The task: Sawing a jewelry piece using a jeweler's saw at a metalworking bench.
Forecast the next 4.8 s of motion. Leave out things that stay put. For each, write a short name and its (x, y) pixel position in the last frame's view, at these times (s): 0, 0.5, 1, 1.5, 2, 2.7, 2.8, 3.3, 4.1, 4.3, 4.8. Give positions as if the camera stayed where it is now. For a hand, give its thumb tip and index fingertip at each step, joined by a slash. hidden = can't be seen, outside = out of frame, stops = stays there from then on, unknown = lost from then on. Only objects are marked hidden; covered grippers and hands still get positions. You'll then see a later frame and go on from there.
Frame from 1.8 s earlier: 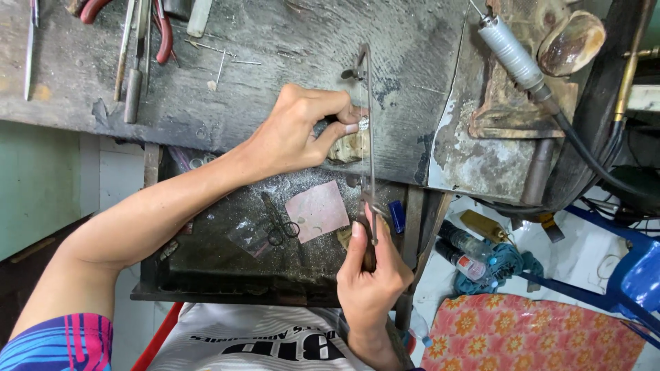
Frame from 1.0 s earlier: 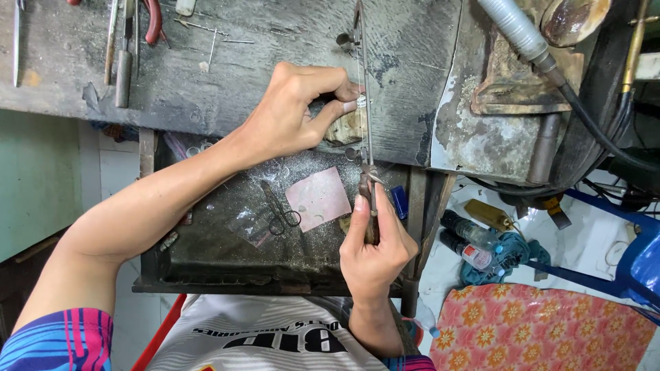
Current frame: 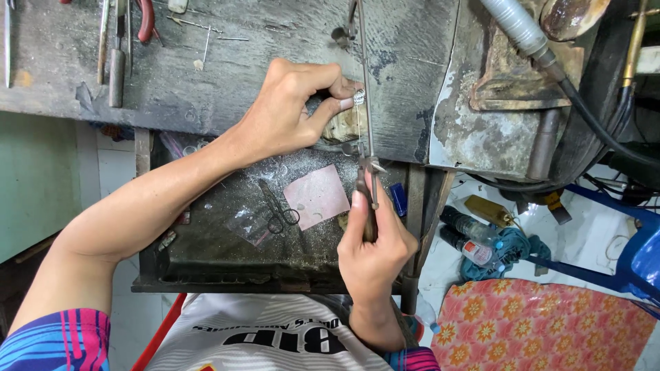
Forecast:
jeweler's saw with wooden handle: (370, 115) (373, 152) (367, 127) (371, 142) (368, 142) (362, 138) (361, 136) (363, 113) (370, 137) (367, 119) (389, 143)
left hand: (349, 99)/(336, 105) (345, 98)/(335, 103) (346, 98)/(337, 102) (354, 101)/(351, 98) (351, 99)/(337, 104) stops
right hand: (362, 196)/(372, 177) (362, 224)/(373, 202) (360, 206)/(370, 186) (363, 220)/(375, 208) (362, 218)/(374, 206) (361, 211)/(366, 201) (360, 209)/(366, 202) (358, 190)/(369, 173) (364, 211)/(372, 197) (362, 194)/(374, 179) (374, 223)/(381, 207)

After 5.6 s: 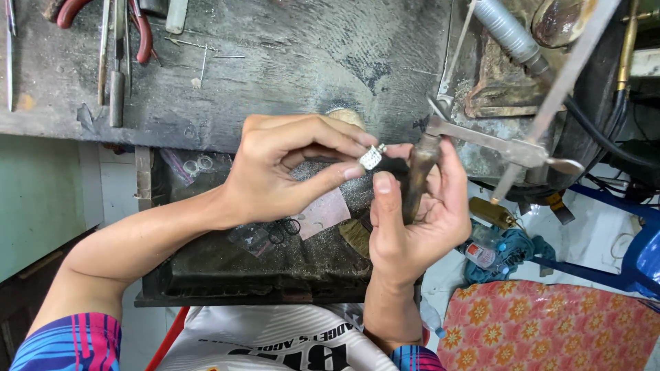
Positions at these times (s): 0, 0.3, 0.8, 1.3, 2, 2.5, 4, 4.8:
jeweler's saw with wooden handle: (536, 129) (542, 137) (537, 135) (529, 131) (520, 129) (523, 130) (365, 155) (357, 150)
small silver ring: (371, 158) (370, 168) (370, 171) (370, 170) (369, 166) (372, 166) (353, 113) (352, 109)
left hand: (365, 171)/(361, 154) (361, 181)/(357, 164) (361, 186)/(360, 164) (361, 184)/(363, 167) (359, 180)/(361, 157) (363, 178)/(367, 155) (352, 119)/(353, 105) (347, 114)/(340, 112)
right hand: (388, 173)/(440, 140) (385, 181)/(440, 147) (382, 183)/(440, 148) (381, 183)/(434, 145) (376, 180)/(429, 146) (380, 179)/(432, 145) (361, 230)/(372, 210) (353, 221)/(364, 202)

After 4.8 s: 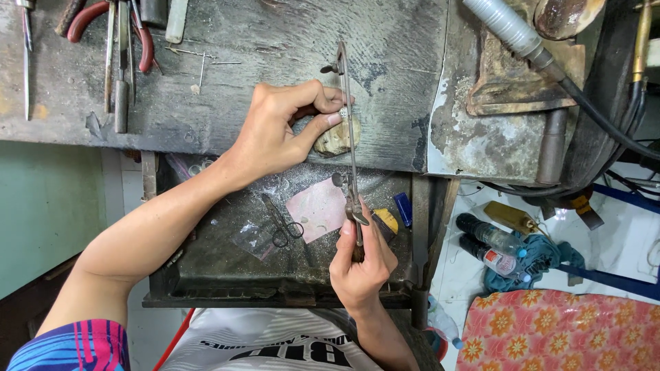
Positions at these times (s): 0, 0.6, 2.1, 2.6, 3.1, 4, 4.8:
jeweler's saw with wooden handle: (353, 153) (356, 153) (334, 114) (346, 134) (352, 147) (355, 154) (354, 155)
left hand: (338, 117)/(331, 115) (335, 108)/(328, 110) (323, 108)/(316, 118) (330, 109)/(327, 111) (332, 111)/(325, 114) (339, 119)/(335, 112) (339, 115)/(329, 114)
right hand: (350, 223)/(361, 205) (351, 225)/(363, 209) (347, 190)/(352, 169) (351, 210)/(360, 189) (351, 220)/(358, 206) (358, 228)/(369, 209) (356, 229)/(365, 213)

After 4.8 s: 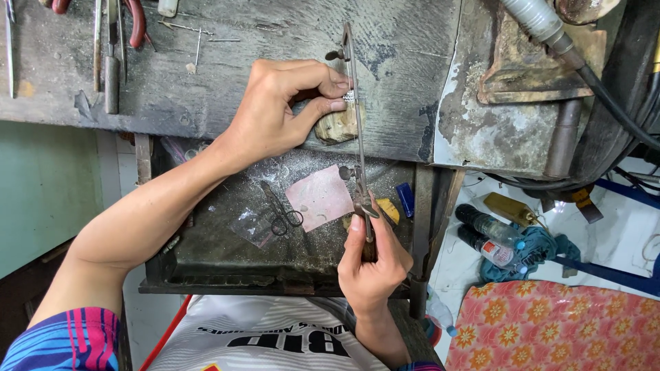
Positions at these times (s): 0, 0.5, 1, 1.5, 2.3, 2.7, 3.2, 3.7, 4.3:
jeweler's saw with wooden handle: (360, 142) (354, 133) (362, 139) (359, 124) (366, 150) (365, 147) stops
right hand: (359, 221)/(369, 204) (357, 210)/(368, 189) (355, 218)/(365, 202) (354, 206)/(365, 188) (361, 230)/(369, 215) stops

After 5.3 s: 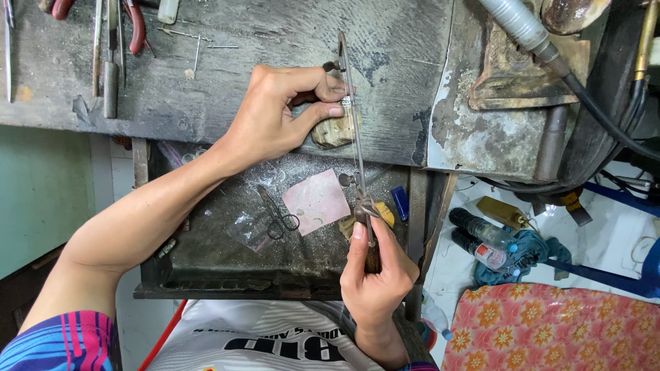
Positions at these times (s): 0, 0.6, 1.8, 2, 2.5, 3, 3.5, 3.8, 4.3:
jeweler's saw with wooden handle: (359, 153) (353, 144) (362, 151) (358, 134) (356, 141) (363, 146) (360, 151) stops
right hand: (361, 229)/(370, 216) (359, 218)/(367, 204) (365, 230)/(376, 211) (360, 213)/(370, 191) (361, 217)/(372, 195) (366, 232)/(377, 218) (364, 231)/(374, 216) stops

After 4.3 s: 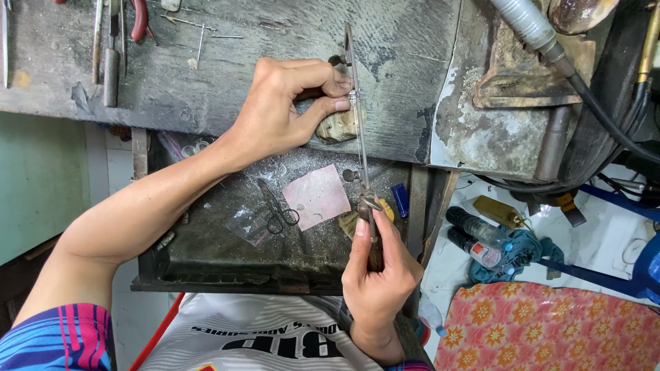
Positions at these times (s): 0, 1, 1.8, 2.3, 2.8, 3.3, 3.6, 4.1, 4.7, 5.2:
jeweler's saw with wooden handle: (362, 146) (363, 129) (360, 136) (360, 139) (362, 122) (473, 136) (497, 142) (459, 148) (386, 150) (388, 147)
left hand: (350, 99)/(337, 99) (345, 97)/(334, 102) (345, 101)/(334, 106) (345, 97)/(337, 99) (348, 97)/(329, 104) (350, 102)/(340, 97) (352, 108)/(349, 97) (358, 108)/(352, 94) (346, 99)/(343, 98) (346, 99)/(340, 98)
right hand: (363, 227)/(374, 213) (361, 215)/(371, 193) (361, 214)/(374, 191) (362, 221)/(373, 198) (362, 206)/(374, 181) (398, 236)/(432, 205) (402, 244)/(452, 207) (382, 239)/(418, 212) (370, 225)/(375, 205) (371, 221)/(379, 201)

